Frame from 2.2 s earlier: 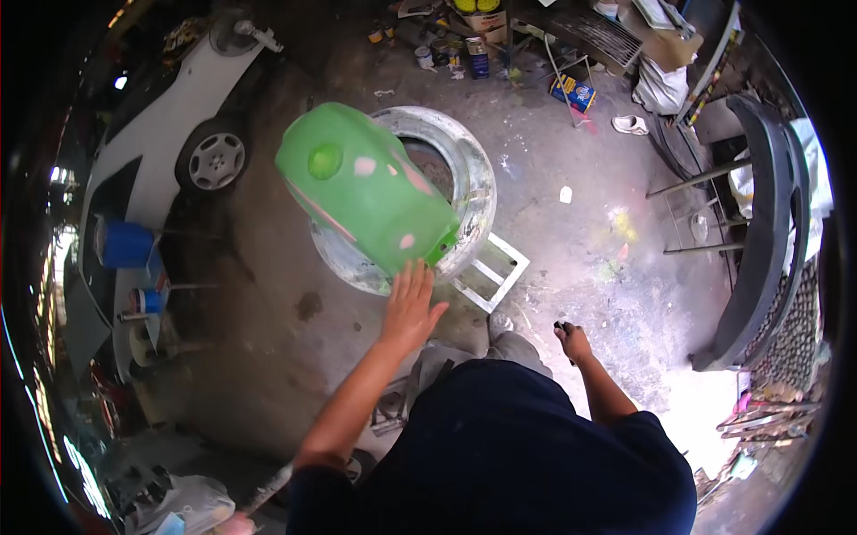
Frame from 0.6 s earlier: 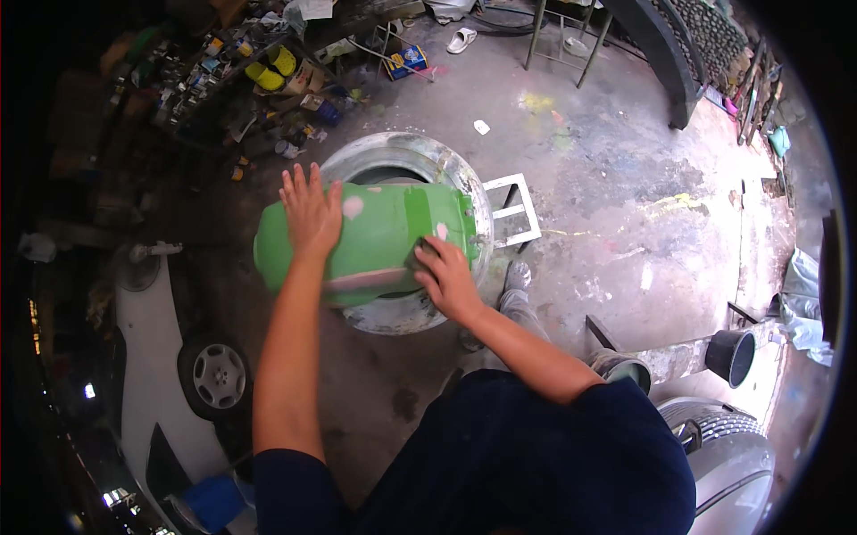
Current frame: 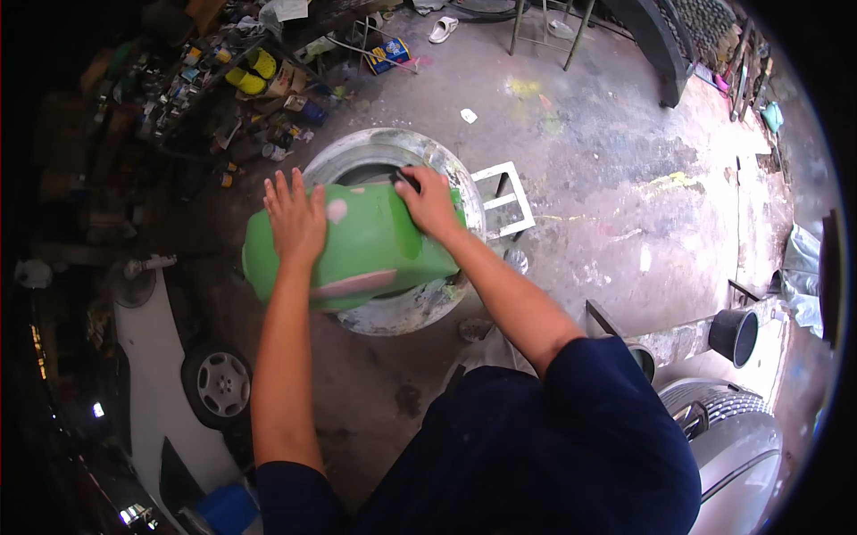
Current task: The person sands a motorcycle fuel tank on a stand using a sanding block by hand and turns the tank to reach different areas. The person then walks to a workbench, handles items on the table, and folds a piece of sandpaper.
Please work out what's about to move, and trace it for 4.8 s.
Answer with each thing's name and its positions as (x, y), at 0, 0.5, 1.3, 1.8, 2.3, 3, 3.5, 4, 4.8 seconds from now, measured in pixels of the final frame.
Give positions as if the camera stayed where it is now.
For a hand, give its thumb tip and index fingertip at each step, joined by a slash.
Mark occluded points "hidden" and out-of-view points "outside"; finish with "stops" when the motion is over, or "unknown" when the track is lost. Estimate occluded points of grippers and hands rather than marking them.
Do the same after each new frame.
black sanding block: (407, 181) (402, 201) (418, 194) (418, 177) (509, 253) (630, 378) (602, 378) (611, 382) (644, 311)
left hand: (319, 190)/(293, 170) (305, 200)/(282, 181) (306, 198)/(286, 177) (308, 197)/(288, 176) (383, 208)/(368, 175) (420, 248)/(414, 205) (388, 301)/(386, 245) (446, 310)/(438, 265) (441, 293)/(420, 259)
right hand: (398, 192)/(403, 171) (399, 215)/(404, 197) (418, 201)/(424, 192) (418, 184)/(425, 180) (504, 258)/(512, 244) (634, 371)/(638, 371) (599, 377)/(603, 374) (605, 374)/(610, 377) (635, 296)/(643, 303)

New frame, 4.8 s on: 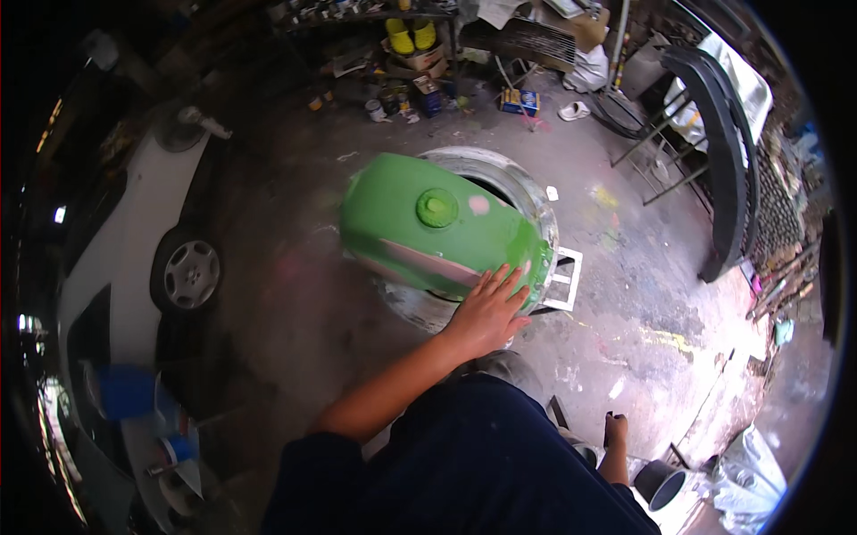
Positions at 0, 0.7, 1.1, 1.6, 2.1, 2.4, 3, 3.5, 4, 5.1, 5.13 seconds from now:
black sanding block: (609, 427) (520, 431) (409, 460) (376, 285) (414, 236) (418, 242) (418, 247) (392, 222) (385, 219) (362, 220) (374, 219)
left hand: (526, 320)/(524, 285) (437, 191)/(448, 170) (467, 205)/(487, 182) (455, 191)/(478, 172) (456, 194)/(478, 167) (456, 201)/(481, 175) (458, 202)/(483, 175) (454, 194)/(476, 166) (455, 192)/(477, 167) (457, 198)/(480, 174) (457, 198)/(480, 174)
right hand: (610, 411)/(612, 420) (517, 426)/(522, 430) (408, 452)/(412, 459) (364, 287)/(384, 279) (404, 237)/(419, 236) (409, 245)/(424, 242) (407, 245)/(420, 243) (389, 220)/(401, 221) (380, 223)/(391, 222) (353, 230)/(356, 214) (354, 231)/(358, 215)

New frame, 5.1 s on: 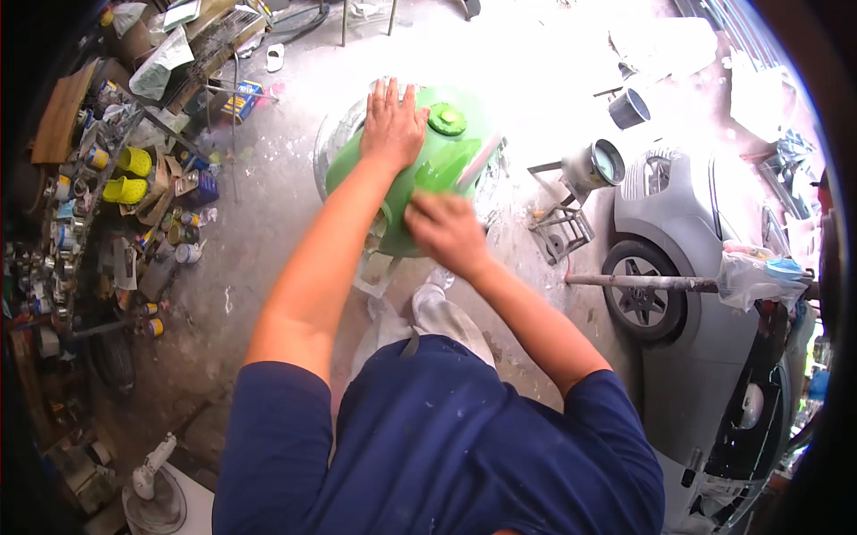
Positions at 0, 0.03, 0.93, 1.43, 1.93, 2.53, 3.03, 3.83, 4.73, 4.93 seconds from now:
black sanding block: (418, 210) (426, 193) (460, 274) (415, 251) (415, 218) (414, 224) (418, 218) (403, 246) (418, 217) (414, 206)
left hand: (428, 113)/(409, 86) (428, 113)/(409, 86) (438, 111)/(429, 83) (439, 127)/(459, 104) (440, 127)/(457, 98) (445, 131)/(458, 97) (441, 138)/(456, 128) (438, 125)/(456, 96) (435, 120)/(453, 94) (431, 113)/(448, 88)
right hand: (421, 229)/(410, 213) (423, 226)/(414, 210) (448, 292)/(456, 269) (396, 250)/(415, 240) (394, 224)/(413, 213) (396, 234)/(405, 218) (401, 225)/(402, 208) (384, 242)/(407, 238) (398, 218)/(421, 210) (388, 212)/(417, 202)

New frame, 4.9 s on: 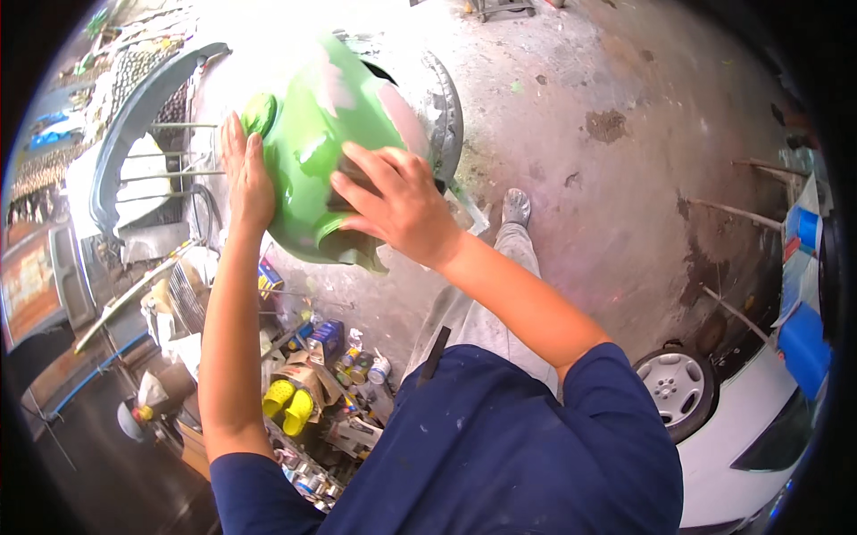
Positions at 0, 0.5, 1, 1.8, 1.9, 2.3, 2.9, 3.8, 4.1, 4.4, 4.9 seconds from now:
black sanding block: (352, 185) (403, 178) (371, 149) (369, 171) (368, 135) (365, 153) (364, 132) (460, 180) (497, 232) (461, 221) (402, 179)
green motorcycle fuel tank: (335, 154) (332, 149) (329, 145) (335, 147) (332, 144) (332, 147) (332, 146) (345, 149) (328, 150) (314, 156) (311, 151)
right hand: (354, 217)/(342, 184) (395, 204)/(399, 168) (365, 169)/(369, 137) (367, 173)/(369, 143) (364, 160)/(369, 131) (360, 154)/(364, 127) (357, 146)/(357, 119) (452, 205)/(450, 169) (488, 223)/(493, 204) (451, 230)/(468, 200) (390, 206)/(420, 164)

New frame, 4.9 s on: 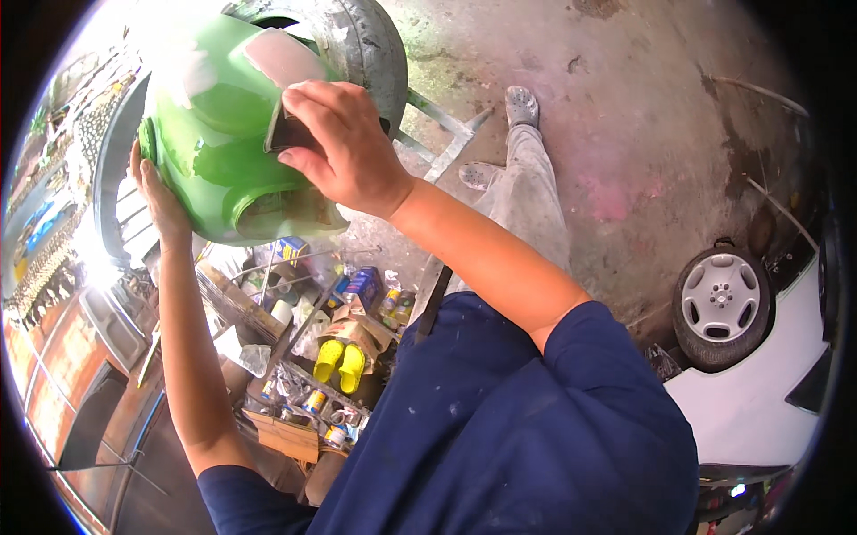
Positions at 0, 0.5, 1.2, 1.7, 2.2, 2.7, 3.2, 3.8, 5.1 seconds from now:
black sanding block: (293, 130) (337, 151) (295, 154) (335, 164) (256, 170) (232, 167) (256, 143) (520, 168) (381, 323)
green motorcycle fuel tank: (244, 131) (246, 129) (246, 131) (247, 130) (245, 127) (234, 135) (237, 146) (227, 146) (227, 146)
left hand: (145, 162)/(143, 143) (146, 161)/(143, 142) (148, 162)/(145, 143) (147, 163)/(145, 142) (154, 163)/(146, 140) (176, 140)/(152, 132) (172, 131)/(154, 123) (219, 208)/(211, 200) (220, 252)/(232, 229)
right hand: (299, 164)/(301, 106) (321, 172)/(326, 118) (301, 178)/(286, 130) (322, 190)/(306, 148) (276, 191)/(243, 152) (254, 208)/(204, 206) (282, 153)/(222, 149) (511, 159)/(538, 130) (375, 320)/(391, 315)

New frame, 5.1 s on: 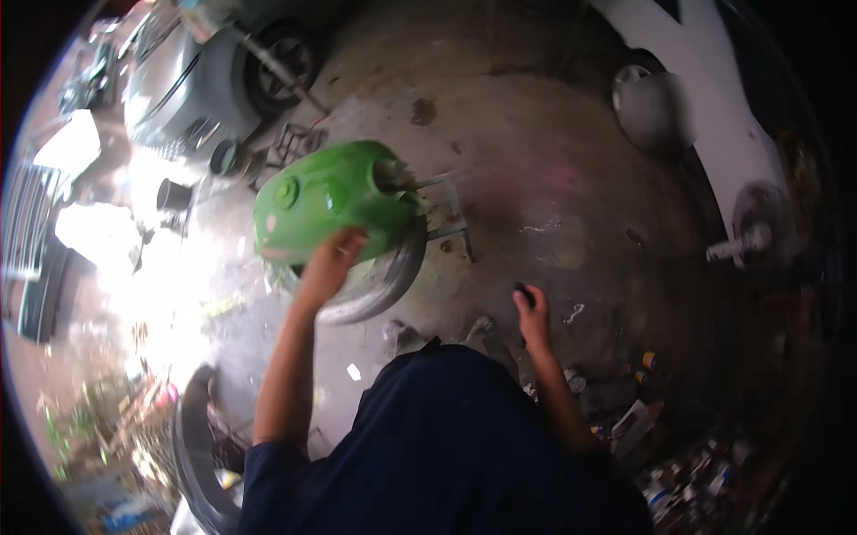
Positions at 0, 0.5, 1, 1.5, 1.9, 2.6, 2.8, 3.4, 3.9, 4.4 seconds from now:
black sanding block: (525, 296) (416, 227) (370, 223) (409, 222) (378, 227) (406, 215) (409, 214) stops
green motorcycle fuel tank: (335, 205) (357, 211) (329, 207) (338, 211) (336, 208) (337, 208) (337, 208) hidden hidden (339, 209)
left hand: (360, 240)/(361, 234) (329, 151)/(329, 129) (318, 155)/(319, 132) (325, 159)/(323, 133) stops
right hand: (517, 292)/(524, 286) (404, 221)/(420, 219) (370, 217)/(384, 217) (404, 216)/(413, 217) (373, 228)/(389, 219) (400, 215)/(414, 211) stops

